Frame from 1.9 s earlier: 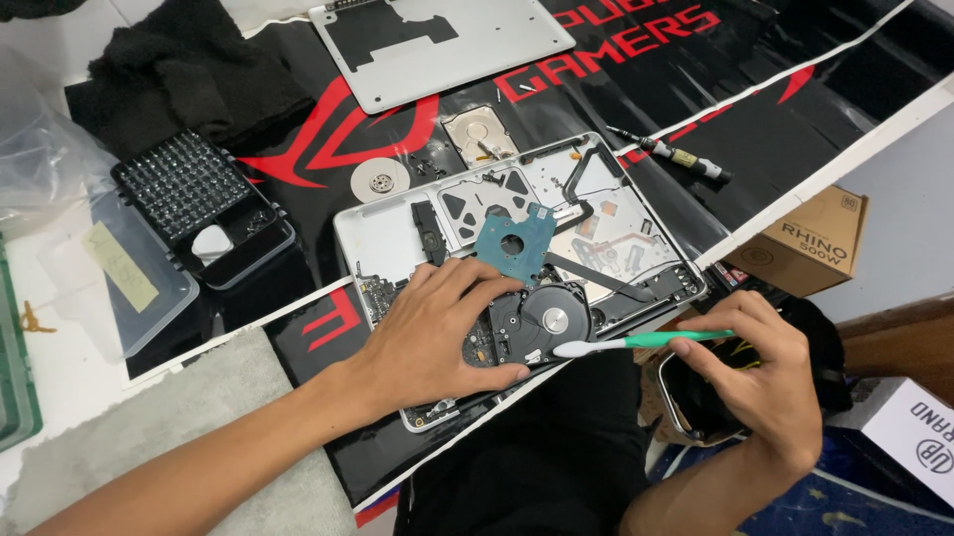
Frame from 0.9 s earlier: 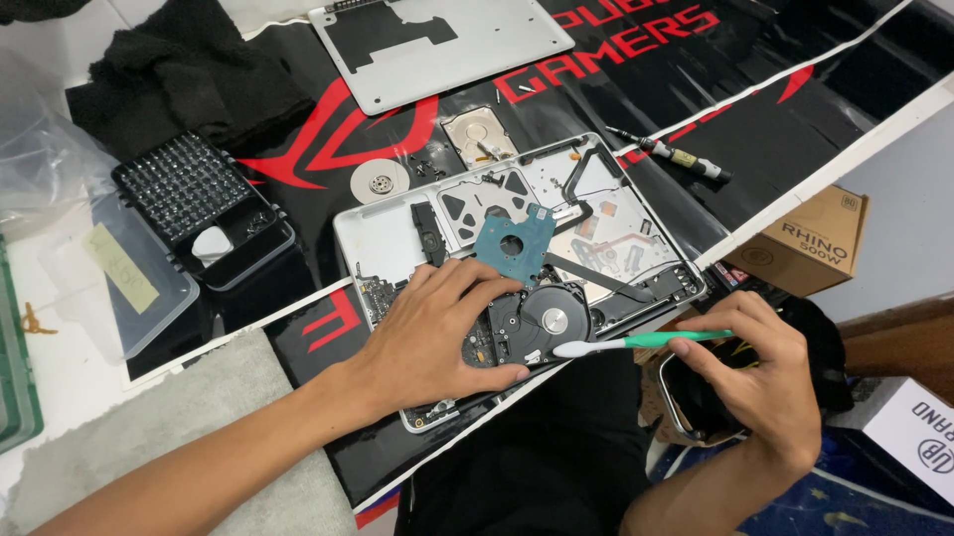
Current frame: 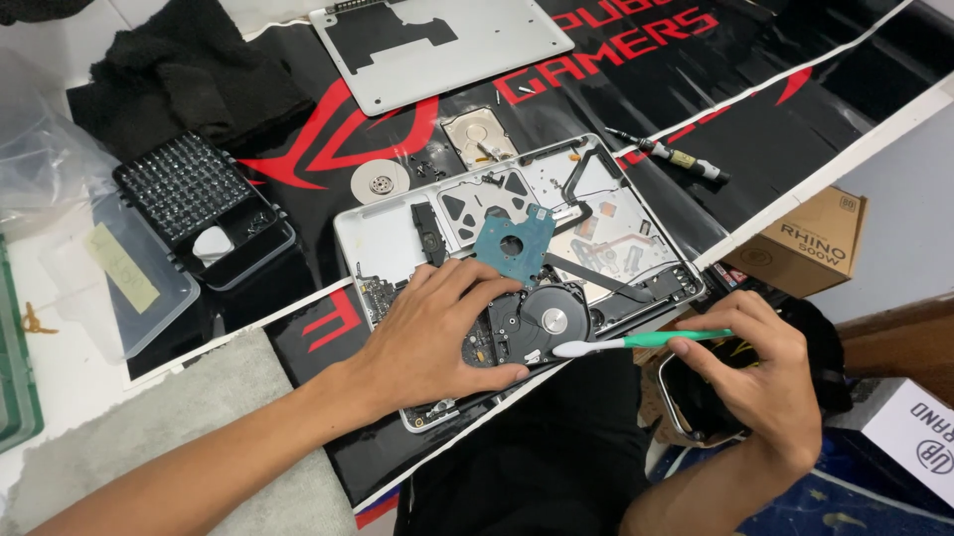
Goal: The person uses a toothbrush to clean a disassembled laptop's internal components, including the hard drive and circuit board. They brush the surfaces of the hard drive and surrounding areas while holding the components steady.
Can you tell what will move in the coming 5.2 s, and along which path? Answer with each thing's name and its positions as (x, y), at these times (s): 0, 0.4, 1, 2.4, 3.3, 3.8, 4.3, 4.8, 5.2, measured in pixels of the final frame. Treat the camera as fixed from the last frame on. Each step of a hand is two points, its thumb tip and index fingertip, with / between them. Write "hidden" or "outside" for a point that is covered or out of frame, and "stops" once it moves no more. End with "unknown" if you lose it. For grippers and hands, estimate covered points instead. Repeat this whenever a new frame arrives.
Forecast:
green and white toothbrush: (644, 341) (644, 341) (645, 340) (658, 313) (650, 301) (631, 296) (606, 308) (586, 312) (573, 334)
right hand: (672, 339)/(678, 328) (672, 339)/(679, 329) (673, 339)/(678, 330) (686, 314)/(696, 305) (679, 304)/(690, 296) (659, 302)/(672, 293) (636, 310)/(646, 297) (620, 311)/(626, 300) (609, 333)/(614, 318)

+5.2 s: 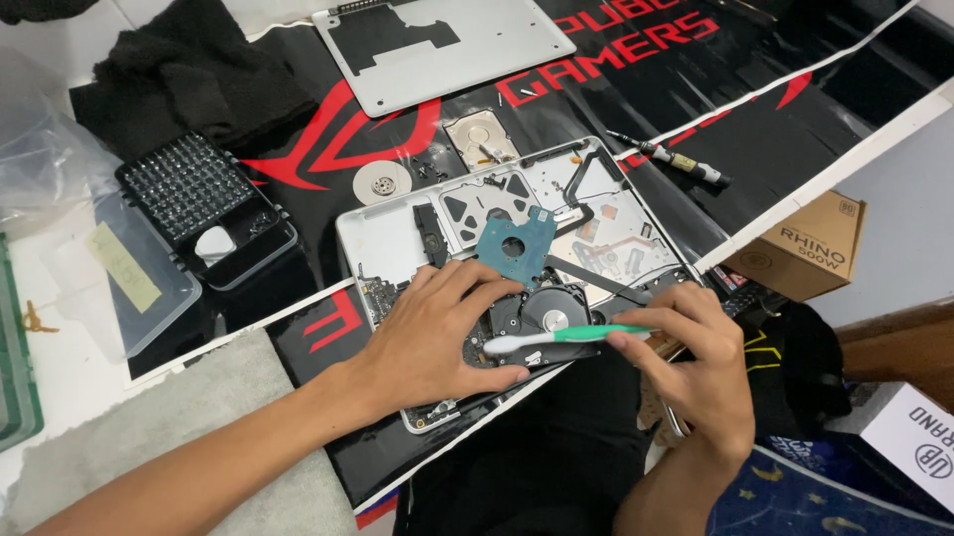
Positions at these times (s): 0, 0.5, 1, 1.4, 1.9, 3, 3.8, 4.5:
green and white toothbrush: (574, 335) (568, 318) (570, 323) (575, 314) (572, 295) (605, 306) (622, 296) (585, 300)
right hand: (609, 334)/(614, 320) (604, 320)/(611, 305) (612, 323)/(609, 307) (614, 312)/(610, 303) (616, 301)/(617, 290) (647, 305)/(649, 294) (667, 292)/(673, 289) (631, 295)/(635, 288)

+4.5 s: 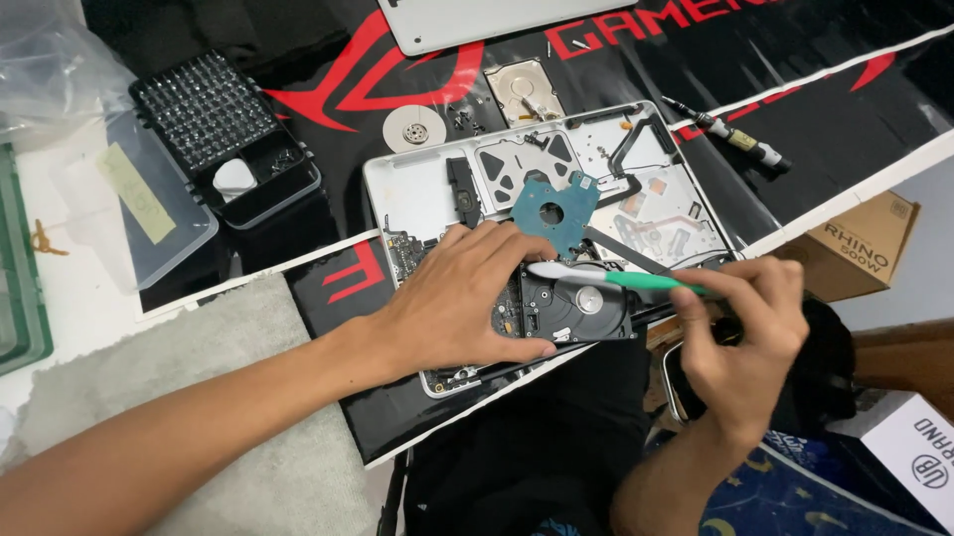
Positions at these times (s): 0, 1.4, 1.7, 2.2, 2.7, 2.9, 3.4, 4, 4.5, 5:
green and white toothbrush: (625, 278) (662, 328) (705, 320) (681, 275) (664, 302) (693, 288) (699, 288) (706, 329) (717, 310) (660, 274)
right hand: (676, 279)/(681, 272) (709, 321)/(703, 312) (751, 317)/(748, 311) (729, 278)/(732, 273) (710, 302)/(714, 291) (740, 292)/(744, 282) (745, 293)/(751, 284) (751, 324)/(753, 314) (762, 311)/(763, 299) (707, 276)/(708, 269)

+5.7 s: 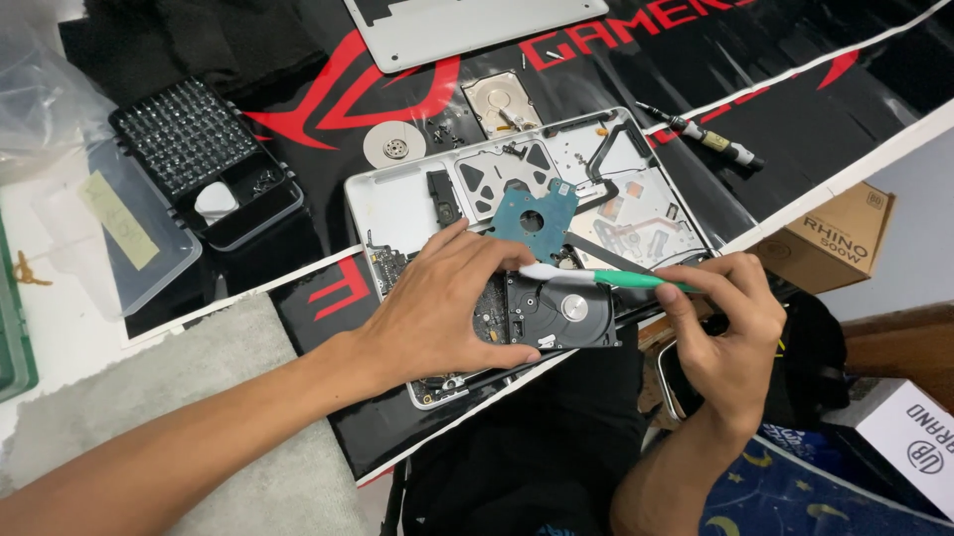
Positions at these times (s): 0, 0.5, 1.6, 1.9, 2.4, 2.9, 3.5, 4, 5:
green and white toothbrush: (613, 278) (603, 328) (588, 322) (585, 285) (598, 277) (644, 265) (650, 278) (613, 286) (604, 293)
right hand: (661, 280)/(663, 272) (652, 318)/(647, 306) (636, 312)/(633, 300) (631, 286)/(635, 272) (645, 278)/(647, 269) (689, 271)/(694, 263) (695, 283)/(697, 271) (659, 289)/(660, 277) (653, 293)/(656, 278)

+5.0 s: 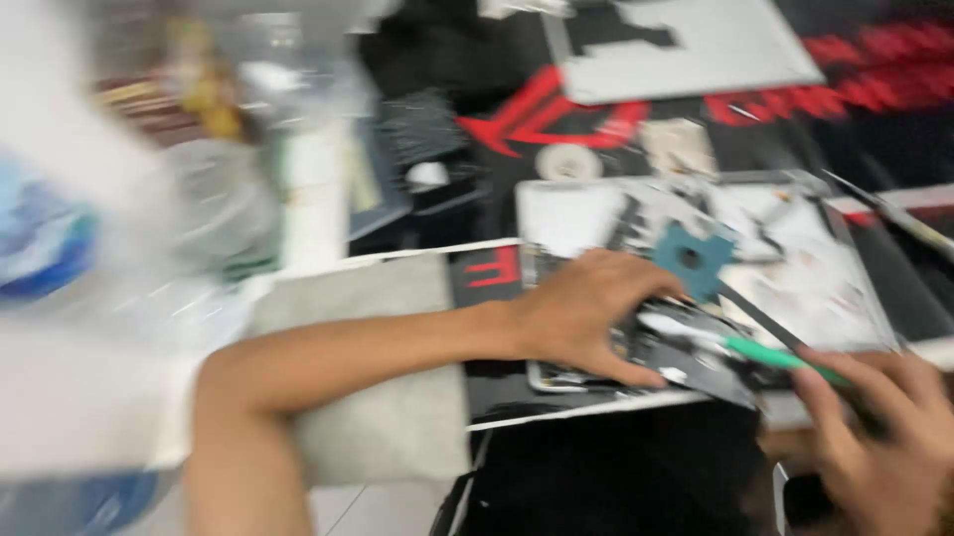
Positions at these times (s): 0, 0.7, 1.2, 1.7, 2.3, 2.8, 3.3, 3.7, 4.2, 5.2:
green and white toothbrush: (745, 348) hidden hidden (783, 345) (723, 353) (762, 367) (750, 380) (796, 401) (844, 401) (843, 387)

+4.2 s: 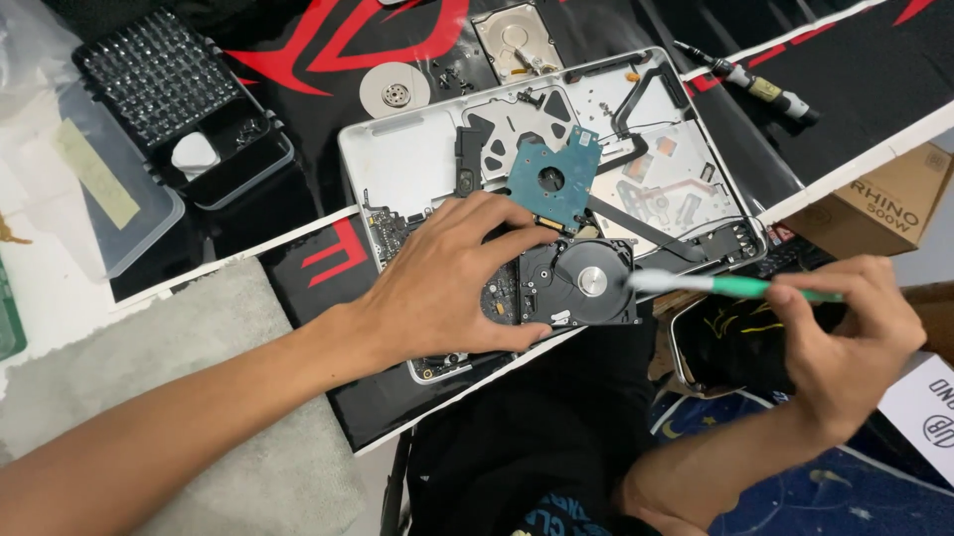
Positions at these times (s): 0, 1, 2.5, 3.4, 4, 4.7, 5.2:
green and white toothbrush: (730, 286) (728, 274) (623, 302) (714, 272) (731, 250) (693, 262) (650, 255)
right hand: (769, 274)/(781, 275) (768, 269)/(787, 268) (661, 293)/(669, 286) (755, 269)/(760, 270) (780, 246)/(788, 248) (732, 256)/(741, 256) (695, 243)/(700, 247)

